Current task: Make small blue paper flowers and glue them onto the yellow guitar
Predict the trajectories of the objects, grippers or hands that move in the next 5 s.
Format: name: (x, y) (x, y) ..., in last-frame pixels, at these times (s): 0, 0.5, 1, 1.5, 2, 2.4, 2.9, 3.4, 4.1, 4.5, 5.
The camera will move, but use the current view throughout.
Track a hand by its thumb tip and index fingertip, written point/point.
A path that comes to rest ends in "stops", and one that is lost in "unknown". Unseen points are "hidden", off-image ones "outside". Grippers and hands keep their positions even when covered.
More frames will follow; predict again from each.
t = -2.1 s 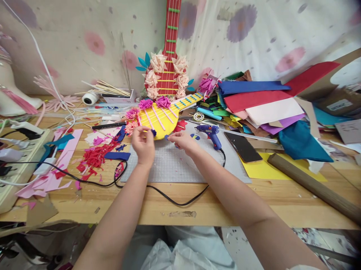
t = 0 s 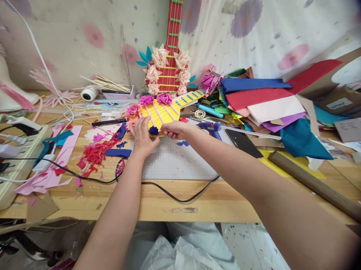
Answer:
blue hot glue gun: (213, 127) (213, 127) (213, 127) (213, 127) (213, 127) (213, 128) (203, 136) (199, 138) stops
left hand: (157, 137)/(151, 117) (155, 135)/(150, 117) (154, 136)/(151, 116) (164, 136)/(166, 125) (179, 145)/(178, 143) (178, 142)/(177, 142) (175, 140)/(172, 140) stops
right hand: (161, 131)/(162, 132) (161, 131)/(162, 132) (160, 129)/(161, 131) (187, 133)/(188, 134) (216, 140)/(222, 142) (205, 134)/(211, 134) (199, 141)/(201, 145) (194, 145)/(195, 147) (194, 144)/(195, 146) (195, 143)/(197, 146) (195, 145)/(194, 145)

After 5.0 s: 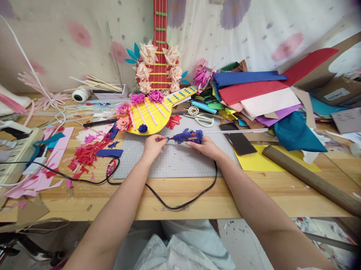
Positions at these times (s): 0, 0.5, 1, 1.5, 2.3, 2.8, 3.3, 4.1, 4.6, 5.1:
blue hot glue gun: (190, 137) (207, 126) stops
small blue paper petal: (168, 138) (169, 138) (125, 121) (140, 128) (153, 121) (155, 123) (147, 123) (146, 128) (146, 129) hidden
left hand: (169, 140)/(166, 140) (170, 139)/(166, 138) (125, 122)/(122, 122) (140, 129)/(129, 120) (151, 136)/(154, 121) (143, 131)/(150, 124) (144, 136)/(147, 133) (143, 135)/(147, 134) (142, 134)/(146, 134) (137, 128)/(144, 117)
right hand: (186, 143)/(186, 143) (200, 130)/(202, 134) (204, 131)/(216, 130) (184, 134)/(190, 132) (157, 137)/(155, 126) (157, 123)/(165, 117) (151, 123)/(154, 116) (149, 128)/(151, 120) (150, 128)/(154, 120) (152, 130)/(154, 123)

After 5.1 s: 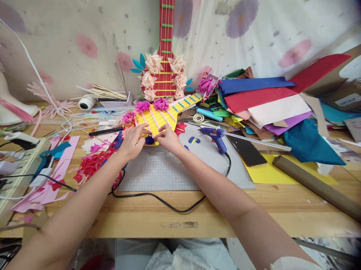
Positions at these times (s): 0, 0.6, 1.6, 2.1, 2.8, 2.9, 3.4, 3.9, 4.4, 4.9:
blue hot glue gun: (215, 134) (215, 134) (215, 134) (215, 134) (215, 134) (215, 134) (216, 134) (222, 129) (204, 143) (199, 144)
small blue paper petal: hidden hidden (186, 145) (186, 146) (181, 149) (181, 149) (181, 150) (181, 148) (177, 145) (177, 145)
left hand: (143, 138)/(150, 126) (141, 134)/(146, 123) (184, 147)/(187, 144) (184, 148)/(186, 144) (184, 153)/(181, 146) (184, 154)/(181, 145) (183, 154)/(179, 151) (182, 146)/(178, 148) (177, 146)/(175, 144) (176, 145)/(175, 145)
right hand: (158, 139)/(159, 132) (166, 139)/(166, 130) (188, 149)/(189, 146) (189, 149)/(188, 141) (201, 150)/(199, 148) (207, 155)/(206, 153) (211, 143)/(219, 142) (212, 133)/(213, 134) (197, 149)/(195, 144) (195, 151)/(193, 147)

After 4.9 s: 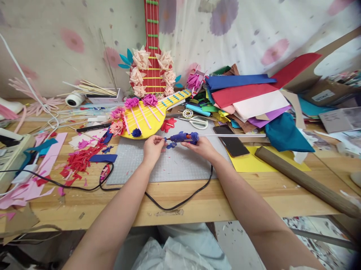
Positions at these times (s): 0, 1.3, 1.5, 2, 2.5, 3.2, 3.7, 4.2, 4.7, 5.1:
blue hot glue gun: (186, 137) (186, 138) (191, 134) (196, 126) stops
small blue paper petal: (165, 140) (166, 140) (166, 139) (165, 135) (163, 131) (155, 133) (144, 133) (141, 134) stops
left hand: (165, 139)/(163, 139) (166, 140)/(164, 140) (165, 139)/(163, 139) (165, 137)/(163, 136) (164, 132)/(162, 132) (145, 133)/(138, 126) (137, 132)/(130, 116) stops
right hand: (182, 144)/(181, 141) (182, 144)/(181, 142) (186, 140)/(186, 137) (193, 131)/(201, 130) (164, 133)/(166, 134) (156, 132)/(159, 133) (148, 132)/(145, 127) (144, 132)/(144, 127) stops

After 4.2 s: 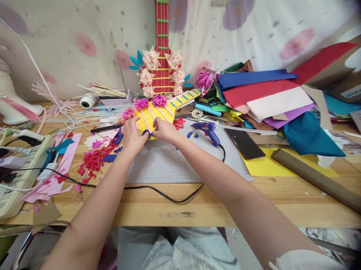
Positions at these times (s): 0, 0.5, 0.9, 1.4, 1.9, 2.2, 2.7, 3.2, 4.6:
left hand: (146, 133)/(141, 118) (147, 133)/(141, 119) (146, 133)/(140, 119) (146, 133)/(140, 119) (140, 127)/(137, 116) (149, 130)/(151, 122) (178, 149)/(178, 145) (180, 148)/(179, 139) (179, 145)/(178, 141)
right hand: (154, 132)/(154, 127) (153, 133)/(153, 128) (154, 131)/(153, 128) (155, 135)/(150, 129) (159, 135)/(156, 126) (187, 137)/(186, 137) (183, 147)/(181, 138) (187, 146)/(182, 140) (182, 144)/(181, 139)

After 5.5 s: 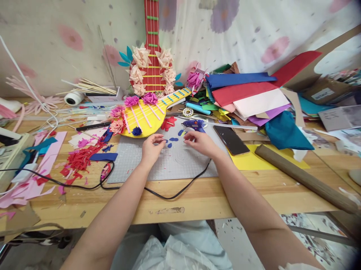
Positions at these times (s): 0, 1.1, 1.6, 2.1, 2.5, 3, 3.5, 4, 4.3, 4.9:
blue hot glue gun: (196, 124) (185, 136) (185, 136) (185, 136) (185, 137) (196, 125) stops
small blue paper petal: (166, 141) (163, 140) (163, 140) (163, 140) (163, 139) (163, 140) (165, 146) (168, 143) (163, 134) (142, 135)
left hand: (166, 141)/(164, 137) (162, 139)/(158, 137) (163, 140)/(158, 137) (162, 140)/(158, 137) (163, 140)/(158, 137) (163, 141)/(159, 137) (170, 146)/(166, 128) (171, 148)/(168, 127) (148, 134)/(138, 117) (138, 132)/(132, 111)
right hand: (186, 141)/(185, 141) (181, 143)/(185, 145) (181, 142)/(183, 144) (181, 143)/(182, 143) (181, 145)/(181, 142) (191, 128)/(196, 131) (187, 144)/(190, 140) (173, 144)/(166, 140) (164, 133)/(169, 128) (147, 132)/(151, 128)

